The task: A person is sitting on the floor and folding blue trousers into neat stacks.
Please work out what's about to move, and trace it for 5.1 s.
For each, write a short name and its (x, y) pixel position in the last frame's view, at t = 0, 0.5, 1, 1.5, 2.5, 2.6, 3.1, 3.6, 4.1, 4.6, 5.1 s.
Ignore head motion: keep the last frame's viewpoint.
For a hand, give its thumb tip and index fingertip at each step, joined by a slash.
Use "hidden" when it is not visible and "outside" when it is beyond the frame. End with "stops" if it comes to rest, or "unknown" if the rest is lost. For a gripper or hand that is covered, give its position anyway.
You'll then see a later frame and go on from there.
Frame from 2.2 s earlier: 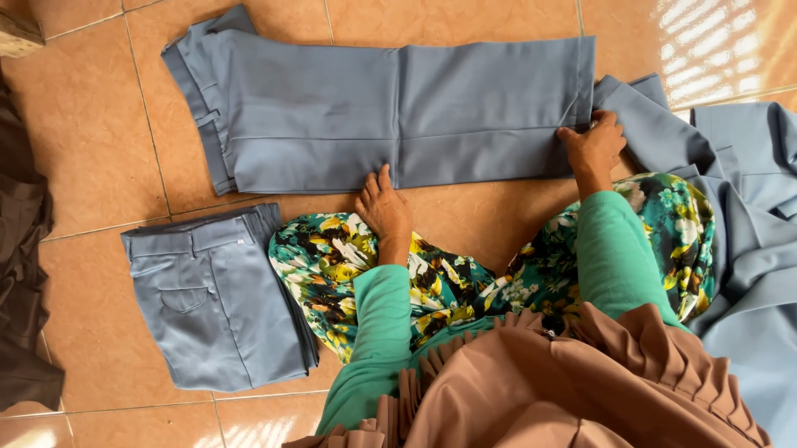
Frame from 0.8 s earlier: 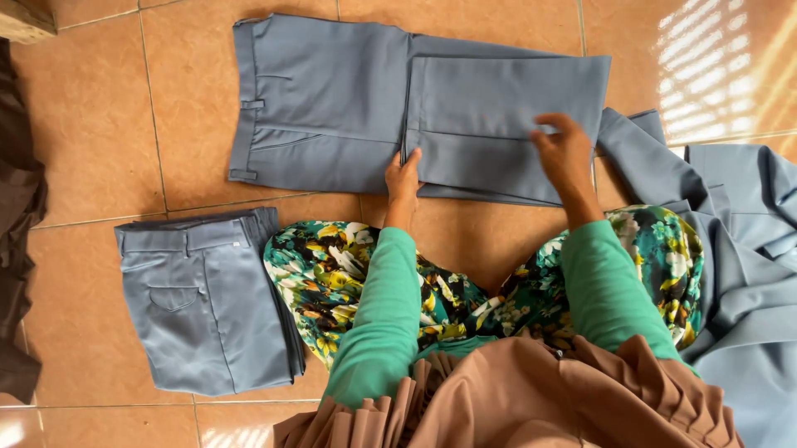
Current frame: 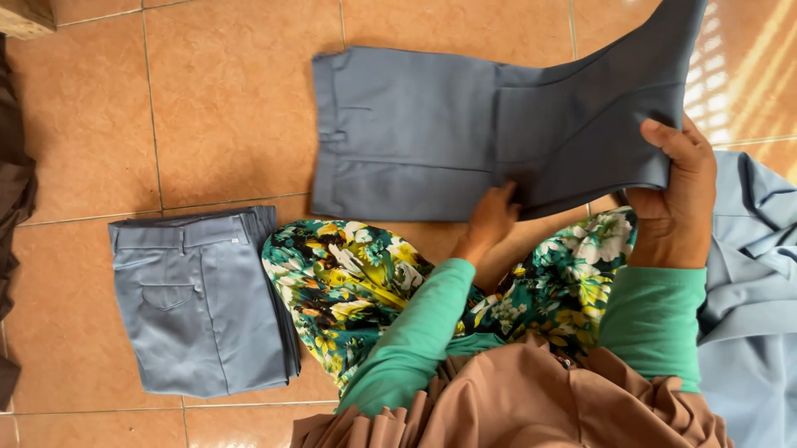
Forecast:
blue trousers: (498, 137) (456, 148) (449, 144) (459, 150) (449, 135) (446, 139) (438, 191) (145, 278) (197, 309) stops
left hand: (518, 205)/(513, 181) (361, 144)/(365, 167) (392, 195)/(357, 180) (414, 201)/(389, 198) (460, 209)/(470, 240) (449, 194)/(454, 205) (398, 229)/(402, 219) (111, 382)/(96, 375) (219, 388)/(202, 389) (206, 329)/(152, 337) (284, 202)/(238, 190)
right hand: (644, 127)/(642, 103) (423, 182)/(425, 151) (491, 203)/(498, 164) (485, 240)/(497, 180) (492, 200)/(492, 201) (489, 202)/(488, 203) (524, 149)/(520, 143) (207, 143)/(200, 108) (237, 241)/(234, 202) (232, 248)/(205, 223) (301, 198)/(285, 161)

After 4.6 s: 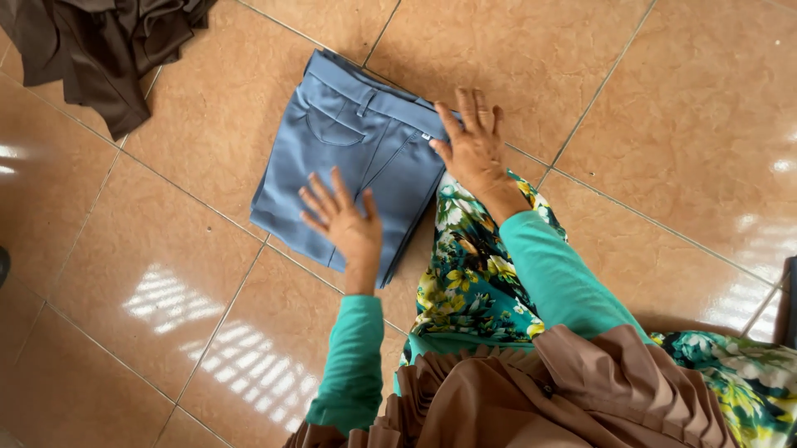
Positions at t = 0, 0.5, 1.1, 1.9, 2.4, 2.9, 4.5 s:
left hand: (367, 193)/(331, 169) (525, 134)/(506, 96) (777, 240)/(787, 197) outside outside outside (770, 253)/(759, 241)
right hand: (433, 141)/(438, 104) (534, 140)/(558, 99) (773, 250)/outside outside outside outside outside

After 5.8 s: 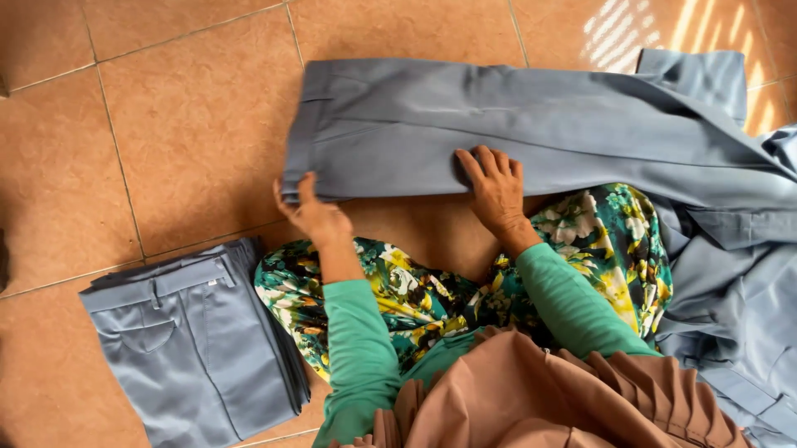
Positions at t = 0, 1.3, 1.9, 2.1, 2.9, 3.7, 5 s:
blue trousers: (523, 131) (463, 132) (431, 141) (422, 141) (415, 129) (380, 154) (381, 133)
left hand: (311, 172)/(280, 182) (379, 181)/(383, 195) (240, 202)/(256, 206) (260, 174)/(279, 200) (289, 122)/(298, 115) (233, 208)/(226, 218) (314, 84)/(313, 80)
right hand: (475, 177)/(458, 154) (442, 195)/(438, 170) (462, 192)/(457, 179) (462, 189)/(456, 180) (494, 174)/(491, 153) (486, 229)/(476, 190) (513, 118)/(542, 87)

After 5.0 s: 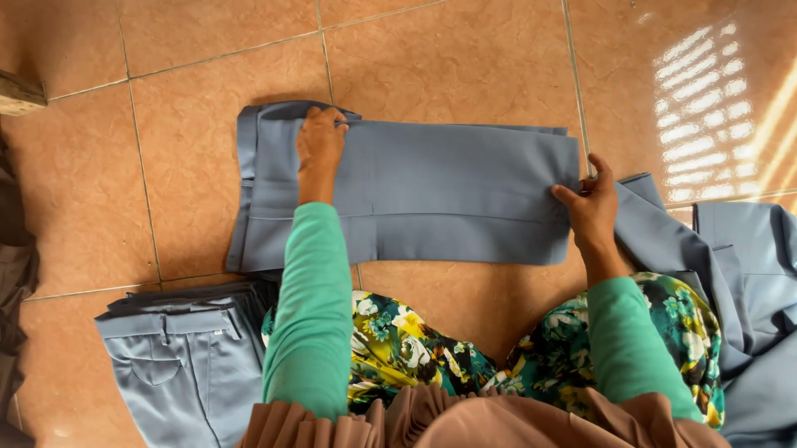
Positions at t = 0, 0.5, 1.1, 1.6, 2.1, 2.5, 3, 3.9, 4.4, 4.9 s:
blue trousers: (408, 190) (400, 191) (514, 209) (517, 218) (449, 198) (438, 204) (501, 219) (427, 207) (436, 224) (389, 235)
left hand: (343, 130)/(342, 127) (346, 132)/(344, 125) (564, 242)/(560, 214) (595, 198)/(597, 186) (465, 215)/(443, 187) (444, 241)/(431, 209) (539, 266)/(538, 241) (369, 252)/(339, 242) (389, 277)/(387, 267) (396, 273)/(375, 229)
right hand: (557, 190)/(595, 159) (526, 205)/(552, 201) outside outside (596, 207)/(607, 181) (620, 227)/(630, 220) (623, 201)/(633, 179) (475, 283)/(488, 242) (486, 306)/(494, 250) (469, 292)/(464, 274)

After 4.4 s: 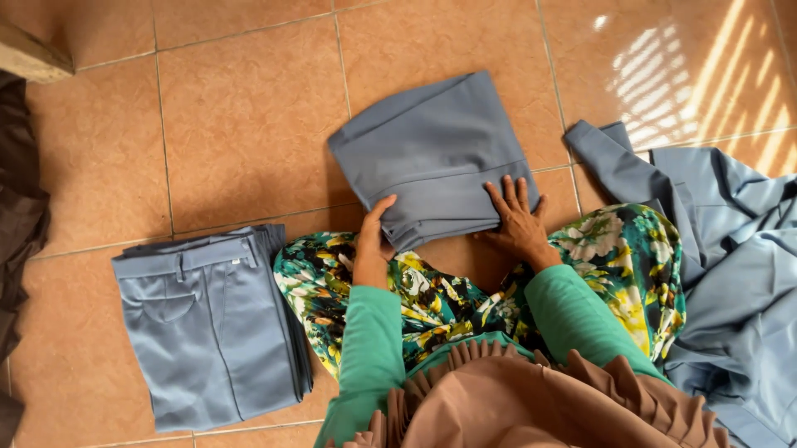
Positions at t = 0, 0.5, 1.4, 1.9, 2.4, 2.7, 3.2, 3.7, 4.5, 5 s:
blue trousers: (436, 159) (394, 154) (441, 172) (286, 208) (207, 333) (206, 327) stops
left hand: (397, 197)/(392, 203) (411, 151)/(391, 126) (435, 215)/(420, 207) (198, 288)/(185, 269) (214, 422)/(202, 422) (215, 422)/(200, 425) (194, 339)/(152, 341) (217, 291)/(183, 286) (301, 200)/(272, 181) (468, 174)/(454, 145)
right hand: (481, 238)/(487, 185) (466, 218)/(461, 210) (513, 160)/(499, 167) (313, 112)/(307, 95) (225, 281)/(235, 252) (228, 281)/(239, 255) (221, 274)/(188, 247) (230, 290)/(197, 270) (322, 205)/(316, 169) (481, 178)/(496, 145)

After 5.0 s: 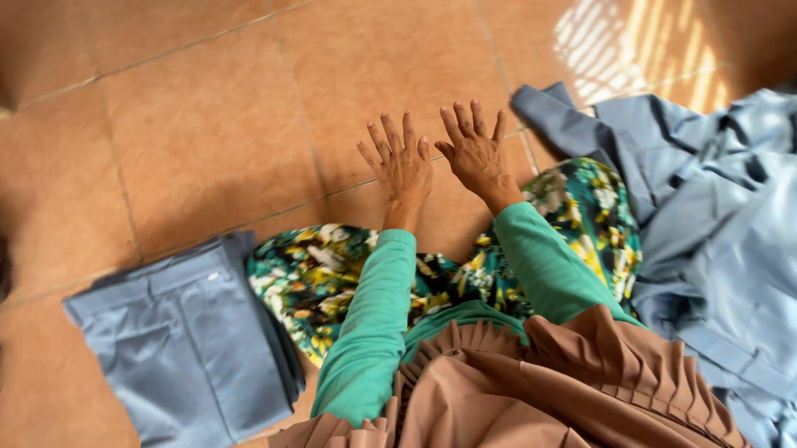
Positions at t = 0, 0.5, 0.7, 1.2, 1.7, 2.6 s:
blue trousers: hidden (767, 271) (767, 271) (745, 274) (658, 181) (613, 112)
left hand: (423, 140)/(406, 115) (677, 163)/(681, 127) (743, 286)/(735, 229) (696, 237)/(701, 221) (565, 93)/(545, 85) (494, 114)/(487, 119)
right hand: (436, 143)/(445, 110) (689, 163)/(724, 136) (771, 267)/(792, 244) (770, 327)/(775, 309) (735, 167)/(681, 165) unknown

